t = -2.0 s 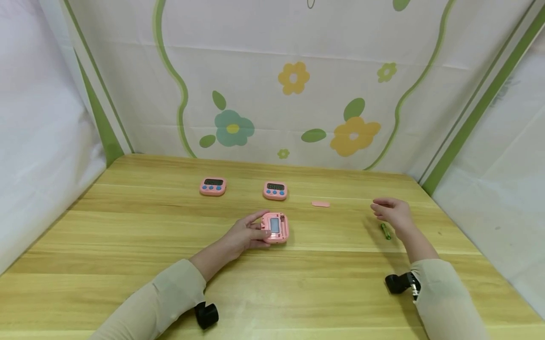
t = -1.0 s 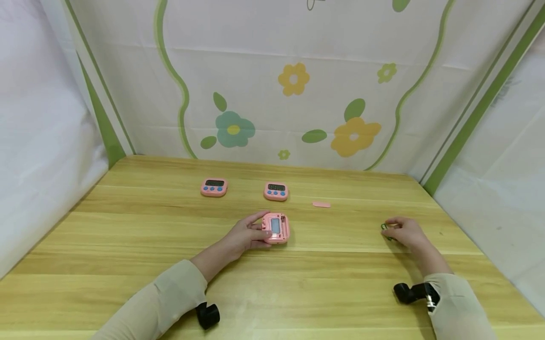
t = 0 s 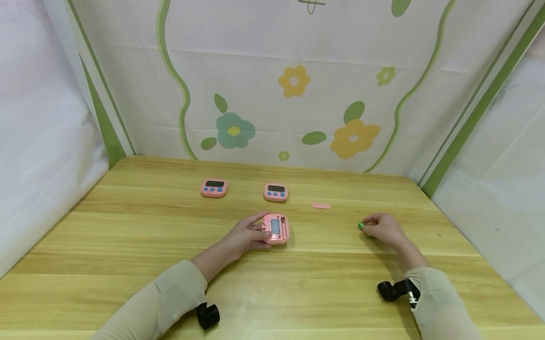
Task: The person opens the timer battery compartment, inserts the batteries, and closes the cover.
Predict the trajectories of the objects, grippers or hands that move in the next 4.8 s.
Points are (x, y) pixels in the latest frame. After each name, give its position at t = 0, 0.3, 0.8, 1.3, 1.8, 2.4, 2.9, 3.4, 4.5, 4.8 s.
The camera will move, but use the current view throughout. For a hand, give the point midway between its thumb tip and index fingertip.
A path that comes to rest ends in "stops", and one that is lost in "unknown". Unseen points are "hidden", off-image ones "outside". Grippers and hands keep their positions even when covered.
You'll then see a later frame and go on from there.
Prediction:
green battery: (364, 230) (351, 223) (328, 216) (315, 212) (304, 214) (287, 221) (283, 222) stops
right hand: (364, 226) (350, 220) (327, 213) (317, 210) (305, 213) (290, 222) (285, 224) stops

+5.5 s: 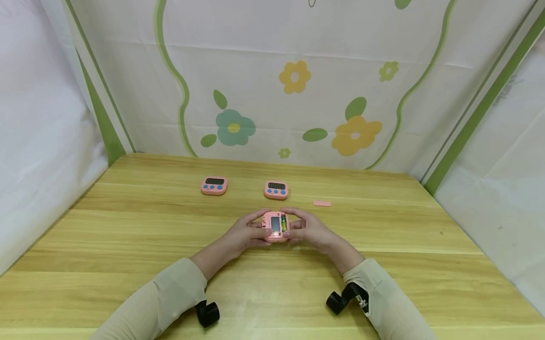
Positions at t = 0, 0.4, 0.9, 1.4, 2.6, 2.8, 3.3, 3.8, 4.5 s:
right hand: (282, 224) (283, 224) (283, 222) (302, 207) (332, 202) (330, 203) (329, 203) stops

